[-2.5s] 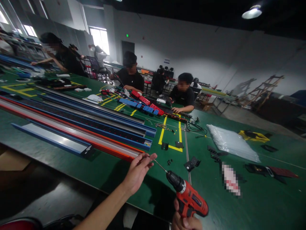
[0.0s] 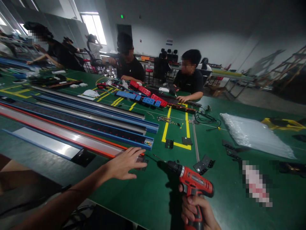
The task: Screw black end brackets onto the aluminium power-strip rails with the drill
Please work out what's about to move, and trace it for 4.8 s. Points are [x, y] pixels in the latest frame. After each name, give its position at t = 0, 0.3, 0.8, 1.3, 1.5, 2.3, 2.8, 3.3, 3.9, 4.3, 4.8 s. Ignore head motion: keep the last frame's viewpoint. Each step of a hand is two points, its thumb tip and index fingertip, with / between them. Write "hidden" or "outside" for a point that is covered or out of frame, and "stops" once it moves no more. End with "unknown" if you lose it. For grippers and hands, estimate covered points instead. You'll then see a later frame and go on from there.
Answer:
red and black cordless drill: [194, 182] [189, 178] [187, 176] [186, 176] [186, 175] [185, 172] [185, 172] [186, 172] [185, 171] [186, 171] [186, 169]
left hand: [136, 178]/[146, 166] [137, 170]/[143, 164] [139, 170]/[143, 164] stops
right hand: [188, 200]/[183, 191] [184, 197]/[179, 188] [183, 194]/[175, 184] [182, 194]/[177, 187] [181, 192]/[178, 185] [183, 177]/[180, 184] [183, 179]/[180, 184] [183, 180]/[181, 184] [183, 178]/[182, 184] [184, 182]/[178, 180] [185, 181]/[181, 180]

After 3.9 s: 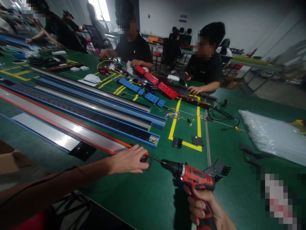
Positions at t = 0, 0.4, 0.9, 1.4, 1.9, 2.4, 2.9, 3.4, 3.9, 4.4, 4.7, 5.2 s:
orange-edged aluminium rail: [63, 122] [58, 122] [62, 120] [70, 119] [70, 120] [64, 122] [61, 121] [61, 120] [60, 120] [59, 120] [53, 120] [46, 119]
right hand: [193, 188]/[191, 193] [194, 192]/[187, 188] [195, 191]/[190, 189] [196, 191]/[193, 190] [196, 192]/[192, 190] [196, 192]/[188, 186] [197, 194]/[189, 188] [196, 182]/[191, 191] [196, 185]/[192, 194] [196, 187]/[192, 194] [195, 191]/[189, 191] [197, 197]/[191, 192]

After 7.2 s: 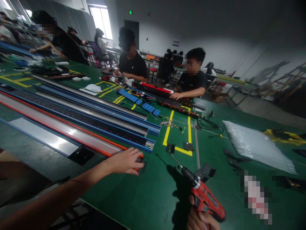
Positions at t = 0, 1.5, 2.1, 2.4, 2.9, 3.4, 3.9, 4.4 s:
orange-edged aluminium rail: [62, 128] [20, 125] [22, 127] [29, 127] stops
left hand: [137, 175]/[140, 165] [105, 150]/[110, 147] [107, 147]/[114, 141] [134, 146]/[137, 135] [137, 145]/[138, 136] [140, 150]/[145, 139] [148, 156]/[154, 144] [150, 163]/[152, 149]
right hand: [200, 212]/[194, 204] [199, 214]/[195, 202] [200, 215]/[197, 209] [200, 215]/[198, 210] [199, 212]/[197, 206] [200, 213]/[197, 206] [200, 214]/[198, 210] [201, 214]/[200, 211]

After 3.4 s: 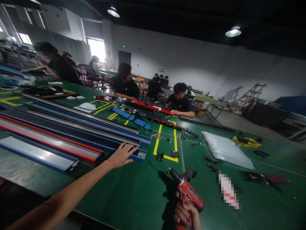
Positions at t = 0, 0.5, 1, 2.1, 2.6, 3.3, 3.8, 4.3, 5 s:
black end bracket: [160, 157] [160, 157] [160, 157] [159, 160] [151, 157] [149, 159] [145, 159] [143, 160] hidden
left hand: [134, 160]/[138, 149] [141, 165]/[145, 154] [142, 170]/[144, 158] [160, 165]/[161, 156] [154, 159]/[153, 156] [152, 157]/[150, 153] [146, 161]/[146, 161] [147, 161]/[146, 162] [159, 163]/[160, 158]

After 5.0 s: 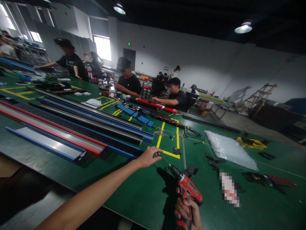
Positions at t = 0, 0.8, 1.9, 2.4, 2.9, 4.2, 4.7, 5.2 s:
red and black cordless drill: [189, 188] [188, 188] [188, 189] [188, 188] [186, 188] [179, 181] [177, 179] [177, 177]
left hand: [161, 158]/[163, 153] [158, 154]/[160, 155] [156, 152]/[161, 146] [140, 168]/[150, 157] [142, 164]/[147, 160] stops
right hand: [184, 201]/[182, 196] [183, 202]/[180, 193] [183, 203]/[180, 195] [183, 202]/[179, 194] [181, 204]/[175, 196] [174, 196]/[170, 190] [174, 189]/[170, 187] [175, 183]/[172, 186]

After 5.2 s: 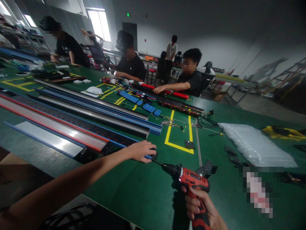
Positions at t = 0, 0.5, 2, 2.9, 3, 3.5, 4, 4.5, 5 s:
blue rail with black sockets: [75, 127] [75, 126] [74, 126] [73, 127] [73, 127] [74, 126] [71, 126] [69, 125] [68, 126]

